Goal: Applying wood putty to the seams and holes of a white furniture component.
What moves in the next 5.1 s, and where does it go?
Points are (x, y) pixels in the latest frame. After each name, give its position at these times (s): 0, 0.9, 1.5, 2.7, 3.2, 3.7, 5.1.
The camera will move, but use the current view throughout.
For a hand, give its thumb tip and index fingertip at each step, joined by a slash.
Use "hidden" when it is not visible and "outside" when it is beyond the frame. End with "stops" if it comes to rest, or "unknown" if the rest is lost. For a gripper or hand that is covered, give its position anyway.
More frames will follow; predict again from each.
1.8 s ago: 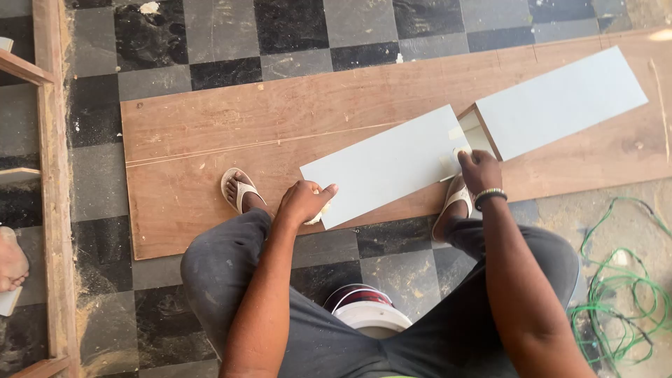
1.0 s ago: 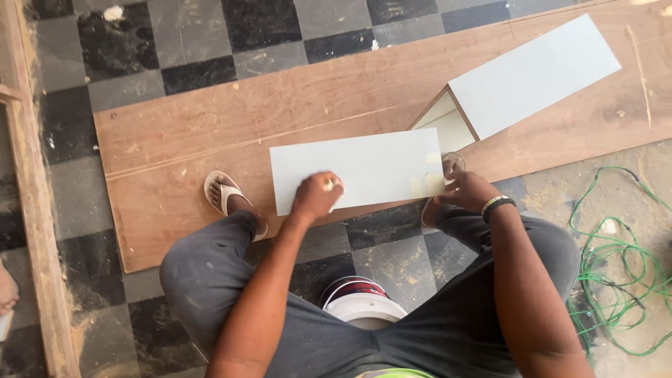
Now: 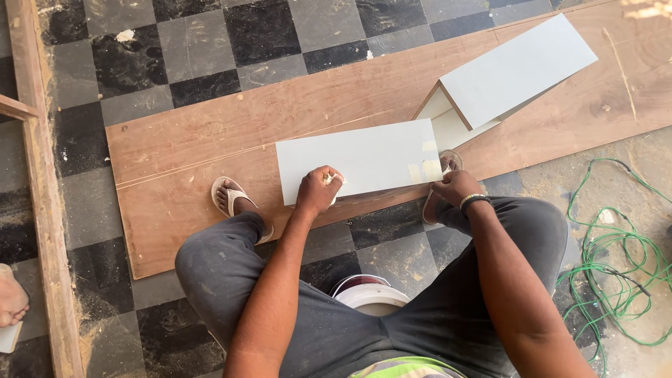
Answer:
right hand: (435, 185)/(443, 187) (438, 188)/(441, 196) (438, 162)/(441, 169) (425, 178)/(430, 174) (444, 157)/(451, 163) (464, 173)/(457, 172) (450, 174)/(442, 183)

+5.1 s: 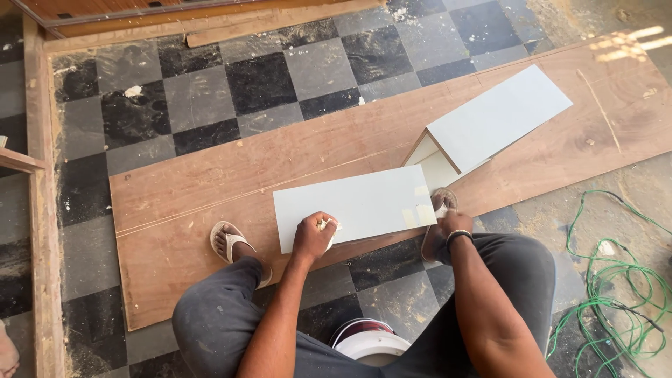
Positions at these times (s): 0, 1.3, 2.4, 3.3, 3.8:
crumpled wad of masking tape: (326, 227) (278, 190) (366, 281) (355, 245) (333, 268)
left hand: (335, 222)/(334, 225) (284, 182)/(285, 187) (386, 263)/(377, 276) (357, 233)/(363, 234) (341, 238)/(312, 241)
right hand: (448, 208)/(442, 217) (427, 223)/(416, 226) (381, 266)/(380, 258) (379, 227)/(370, 236) (387, 194)/(395, 175)

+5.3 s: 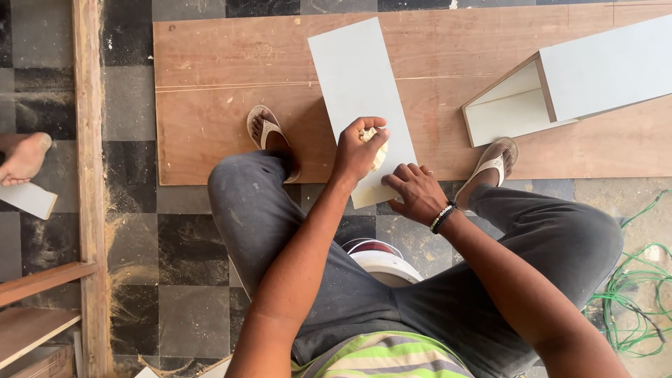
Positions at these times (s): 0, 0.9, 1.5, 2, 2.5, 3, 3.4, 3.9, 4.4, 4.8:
crumpled wad of masking tape: (374, 147) (373, 166) (374, 164) (373, 164) (371, 164) (372, 159) (374, 161) (377, 163) (383, 163) (375, 154)
left hand: (387, 132)/(384, 124) (385, 172)/(382, 157) (384, 171)/(380, 156) (381, 172)/(379, 156) (380, 171)/(377, 155) (380, 165)/(375, 152) (382, 168)/(378, 155) (384, 171)/(383, 155) (408, 173)/(396, 158) (388, 159)/(381, 151)
right hand: (392, 204)/(386, 183) (392, 202)/(395, 191) (388, 188)/(392, 184) (390, 191)/(391, 185) (390, 183)/(396, 183) (404, 205)/(412, 208) (394, 231)/(398, 210) (393, 232)/(403, 223) (405, 179)/(400, 177) (391, 190)/(388, 184)

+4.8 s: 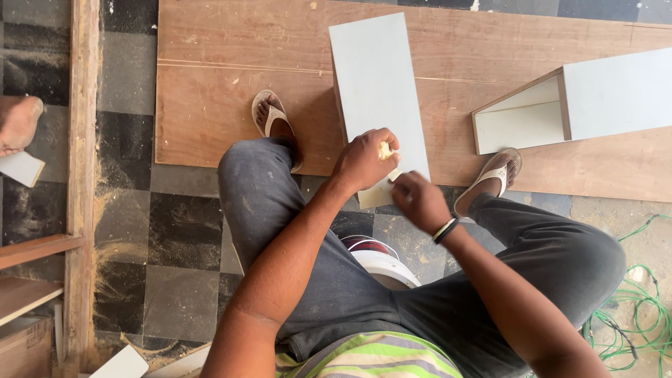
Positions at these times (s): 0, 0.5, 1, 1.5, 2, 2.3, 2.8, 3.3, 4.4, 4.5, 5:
crumpled wad of masking tape: (385, 151) (384, 152) (382, 163) (367, 185) hidden hidden hidden hidden hidden hidden (316, 195)
left hand: (398, 158)/(391, 149) (396, 158)/(390, 148) (384, 170)/(391, 160) (369, 202)/(374, 185) (375, 177)/(372, 182) (373, 178)/(372, 181) (373, 190)/(370, 188) (374, 190)/(369, 184) (371, 183)/(367, 183) (367, 185)/(364, 184) (322, 176)/(317, 179)
right hand: (396, 190)/(394, 183) (384, 197)/(386, 190) (378, 188)/(384, 177) (391, 174)/(389, 175) (396, 166)/(394, 170) (397, 165)/(395, 169) (399, 164)/(396, 168) (400, 165)/(396, 168) (403, 164)/(399, 168) stops

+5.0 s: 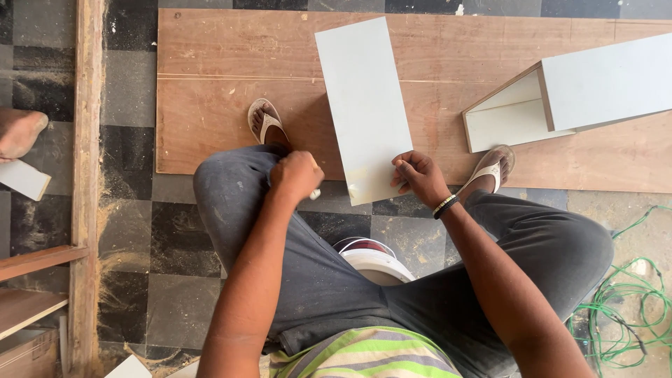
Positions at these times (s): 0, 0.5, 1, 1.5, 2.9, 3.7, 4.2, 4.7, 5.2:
crumpled wad of masking tape: (314, 193) hidden hidden hidden (320, 134) (326, 136) (334, 138) (346, 143) (341, 187)
left hand: (319, 175)/(315, 179) (365, 189)/(345, 179) (367, 191)/(347, 181) (366, 189)/(346, 177) (324, 122)/(319, 117) (326, 127)/(329, 115) (337, 128)/(343, 124) (354, 130)/(352, 134) (352, 165)/(339, 166)
right hand: (399, 161)/(395, 165) (357, 252)/(331, 205) (355, 237)/(315, 209) (324, 247)/(292, 207) (359, 186)/(365, 164) (365, 177)/(367, 170) (364, 175)/(361, 172) (363, 166)/(368, 166) (372, 164)/(374, 159)

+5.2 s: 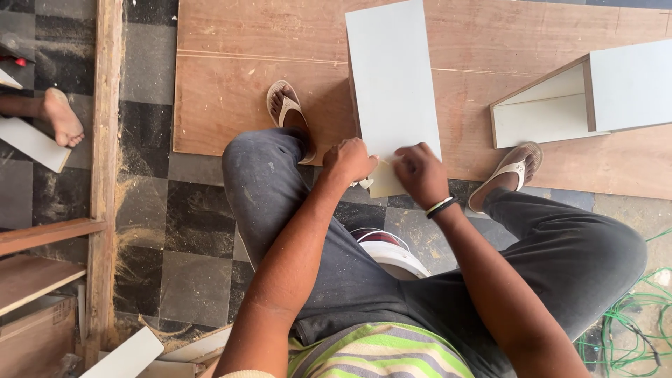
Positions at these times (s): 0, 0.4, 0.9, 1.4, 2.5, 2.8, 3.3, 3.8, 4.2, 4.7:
crumpled wad of masking tape: (363, 182) (358, 183) (355, 183) (355, 182) (349, 133) (357, 131) (347, 163) (350, 171) (345, 179) (344, 185)
left hand: (377, 159)/(362, 159) (385, 147)/(359, 161) (382, 156)/(358, 161) (373, 168)/(356, 166) (347, 117)/(349, 104) (357, 107)/(353, 121) (364, 130)/(352, 140) (366, 149)/(355, 143) (354, 158)/(356, 164) (372, 163)/(355, 178)
right hand: (399, 159)/(401, 155) (388, 165)/(392, 168) (376, 172)/(377, 168) (409, 152)/(402, 152) (386, 204)/(389, 183) (388, 197)/(391, 193) (386, 199)/(389, 188) (389, 192)/(387, 194) (389, 188)/(391, 188) (382, 186)/(387, 189)

